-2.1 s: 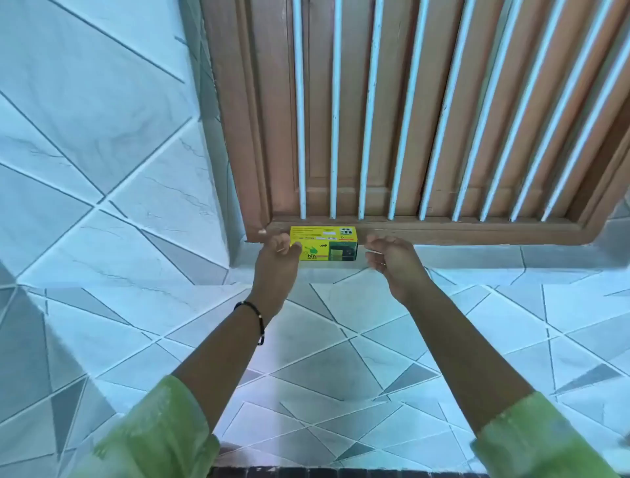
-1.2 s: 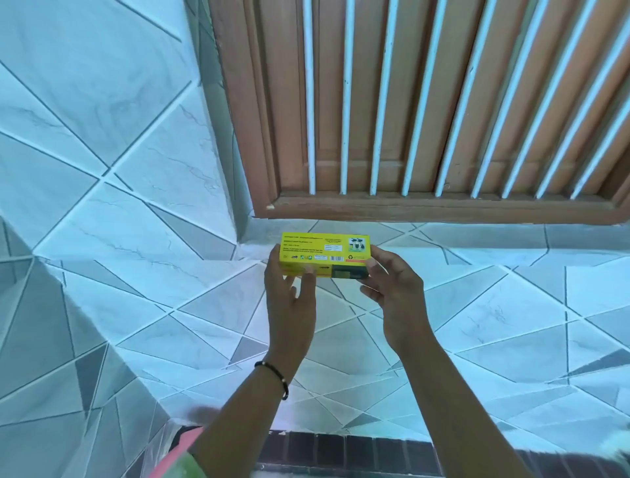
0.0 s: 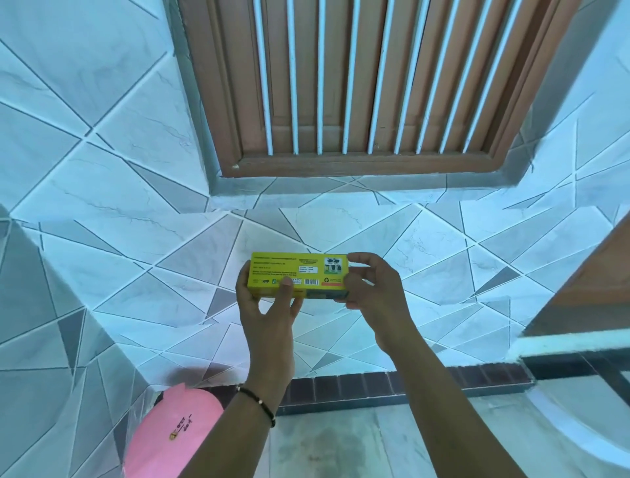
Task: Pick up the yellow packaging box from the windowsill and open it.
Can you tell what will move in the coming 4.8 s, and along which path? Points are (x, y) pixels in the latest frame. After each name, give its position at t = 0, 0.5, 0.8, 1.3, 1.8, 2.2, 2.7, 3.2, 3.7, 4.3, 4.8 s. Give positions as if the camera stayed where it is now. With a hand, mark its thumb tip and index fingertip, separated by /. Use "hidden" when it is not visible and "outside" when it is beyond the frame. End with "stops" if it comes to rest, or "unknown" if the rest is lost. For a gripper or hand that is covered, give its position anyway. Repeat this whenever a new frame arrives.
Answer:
yellow packaging box: (298, 275) (299, 261) (297, 262) (299, 267) (289, 270) (292, 272) (282, 274) (285, 273) (312, 257) (296, 248) (258, 193)
black garbage bag roll: hidden hidden hidden hidden hidden hidden hidden hidden hidden (353, 277) (365, 238)
left hand: (288, 279)/(261, 259) (286, 261)/(261, 244) (283, 264)/(259, 246) (289, 269)/(260, 250) (276, 273)/(251, 254) (278, 273)/(255, 255) (266, 277)/(247, 261) (269, 275)/(248, 260) (301, 256)/(272, 227) (285, 248)/(260, 221) (248, 191)/(226, 183)
right hand: (346, 275)/(343, 259) (351, 261)/(339, 241) (349, 265)/(337, 247) (348, 272)/(338, 255) (342, 277)/(332, 269) (337, 276)/(336, 267) (368, 280)/(357, 260) (347, 279)/(337, 282) (345, 293)/(339, 269) (359, 279)/(363, 270) (385, 250)/(386, 243)

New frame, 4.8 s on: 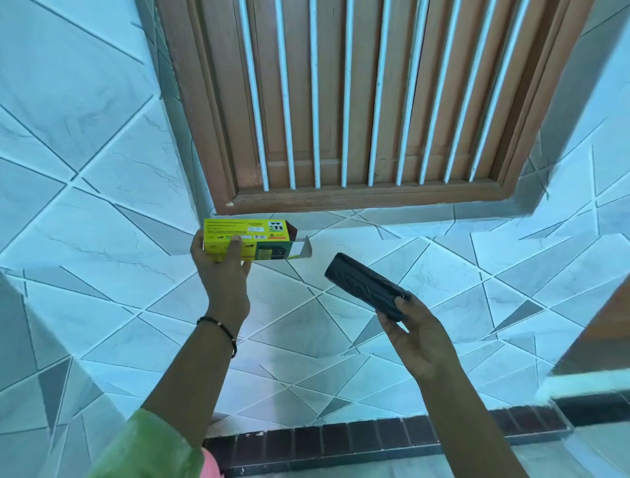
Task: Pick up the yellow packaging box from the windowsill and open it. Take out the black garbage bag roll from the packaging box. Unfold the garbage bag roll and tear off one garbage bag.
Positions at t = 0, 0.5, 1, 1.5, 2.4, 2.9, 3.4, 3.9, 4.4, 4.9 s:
yellow packaging box: (248, 239) (270, 213) (284, 211) stops
black garbage bag roll: (368, 286) (364, 274) (368, 284) (353, 314) (340, 379) (368, 380) (392, 364) (373, 368) (367, 380) (386, 382)
single black garbage bag: hidden hidden hidden hidden (305, 354) (304, 364) (306, 351) (321, 376) (314, 365) (291, 368)
left hand: (238, 237)/(214, 229) (264, 200)/(236, 201) (270, 219)/(247, 208) (342, 302)/(338, 294) (318, 341)/(312, 342) (280, 332)/(283, 348) (252, 325)/(263, 326) (292, 354)/(317, 353) (303, 356)/(302, 350) (234, 348)/(235, 341)
right hand: (392, 300)/(393, 292) (392, 288)/(390, 279) (392, 296)/(393, 286) (383, 313)/(386, 297) (331, 355)/(322, 352) (351, 355)/(343, 358) (376, 339)/(361, 341) (358, 343)/(344, 344) (347, 355)/(335, 355) (365, 364)/(352, 355)

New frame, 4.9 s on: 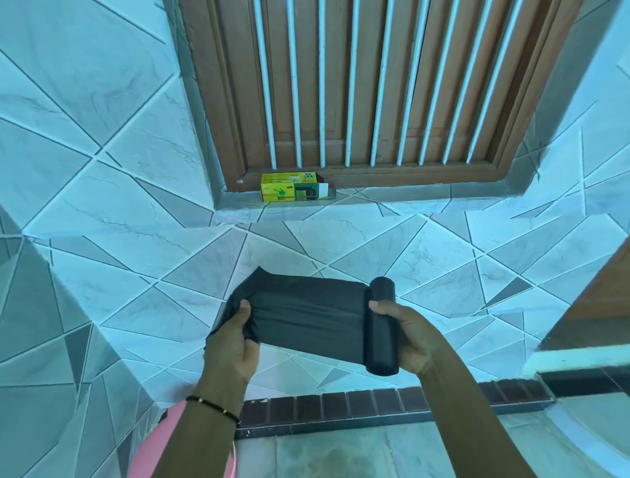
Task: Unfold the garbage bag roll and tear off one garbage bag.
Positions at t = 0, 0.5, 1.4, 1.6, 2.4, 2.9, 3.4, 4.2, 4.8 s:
black garbage bag roll: (382, 326) (393, 327) (374, 326) (383, 325) (367, 333) (388, 330) (390, 327) (386, 327) (380, 325)
single black garbage bag: (300, 315) (306, 341) (317, 347) (310, 348) (282, 390) (305, 373) (298, 352) (321, 360) (319, 358)
left hand: (250, 299)/(251, 294) (235, 328)/(229, 343) (326, 286)/(317, 294) (318, 288)/(309, 296) (335, 294)/(327, 313) (326, 297)/(323, 309) (310, 297)/(303, 309) (333, 299)/(337, 303) (325, 295)/(331, 301)
right hand: (364, 310)/(353, 307) (372, 306)/(359, 304) (352, 297)/(335, 303) (365, 295)/(350, 304) (341, 304)/(328, 310) (371, 300)/(355, 311) (375, 302)/(359, 306) (363, 305)/(351, 308) (356, 302)/(348, 306)

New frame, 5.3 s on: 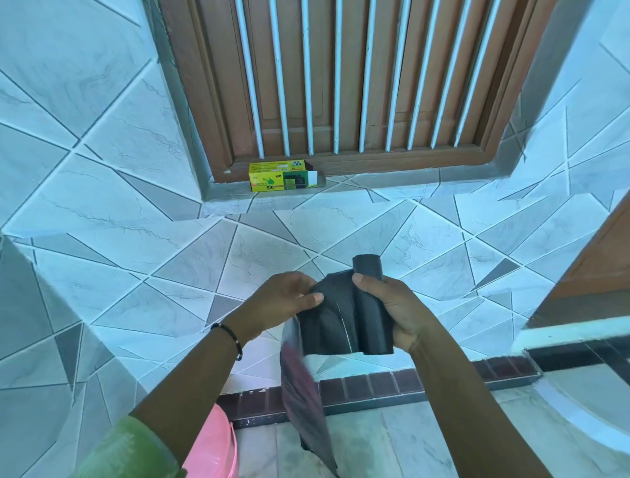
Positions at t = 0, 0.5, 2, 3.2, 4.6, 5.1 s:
black garbage bag roll: (373, 305) (365, 302) (369, 302) (363, 295) stops
single black garbage bag: (313, 340) (338, 323) (311, 316) (308, 311) (311, 314) (314, 343)
left hand: (325, 299)/(318, 294) (316, 300)/(362, 328) (311, 303)/(318, 303) (322, 305)/(319, 302) (329, 307)/(330, 305) (331, 309)/(335, 308)
right hand: (348, 280)/(344, 285) (354, 269)/(347, 282) (349, 271)/(359, 272) (341, 288)/(342, 287) stops

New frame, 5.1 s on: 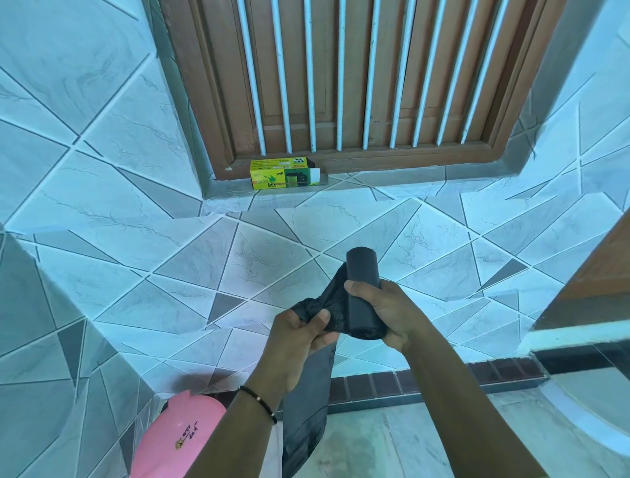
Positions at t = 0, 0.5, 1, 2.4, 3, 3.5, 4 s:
black garbage bag roll: (364, 293) (365, 291) (360, 292) (370, 288) (365, 284) (349, 287) (361, 285)
single black garbage bag: (313, 345) (308, 356) (314, 314) (321, 300) (315, 300) stops
left hand: (331, 311)/(335, 310) (327, 298)/(329, 300) (314, 290)/(325, 284) (317, 285)/(326, 290) (304, 283)/(317, 286) (312, 283)/(326, 288) (301, 277)/(328, 296)
right hand: (342, 285)/(345, 289) (344, 281)/(344, 285) (338, 285)/(340, 284) (349, 278)/(347, 279) (343, 274)/(344, 271) (328, 278)/(327, 281) (340, 280)/(339, 283)

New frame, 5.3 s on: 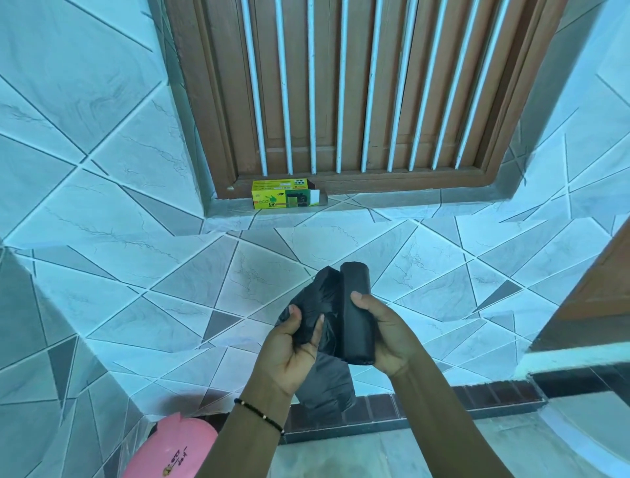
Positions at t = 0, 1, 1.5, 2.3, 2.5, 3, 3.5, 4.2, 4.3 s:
black garbage bag roll: (356, 312) (364, 308) (360, 303) (358, 309) (364, 306) (383, 308) (373, 310) (368, 315) (367, 314)
single black garbage bag: (320, 340) (310, 378) (310, 371) (278, 378) (298, 359) (261, 362) (294, 353) (310, 364) (307, 368)
left hand: (300, 304)/(311, 300) (339, 333)/(337, 325) (332, 323)/(337, 313) (323, 334)/(317, 334) (312, 307)/(304, 321) (292, 316)/(275, 327) (308, 303)/(315, 305) (303, 281)/(319, 287) (301, 279)/(316, 285)
right hand: (350, 299)/(335, 300) (350, 313)/(346, 314) (350, 300)/(324, 301) (341, 314)/(331, 310) (347, 310)/(339, 306) (367, 316)/(358, 309) (357, 315)/(346, 308) (353, 318)/(342, 313) (352, 320)/(340, 313)

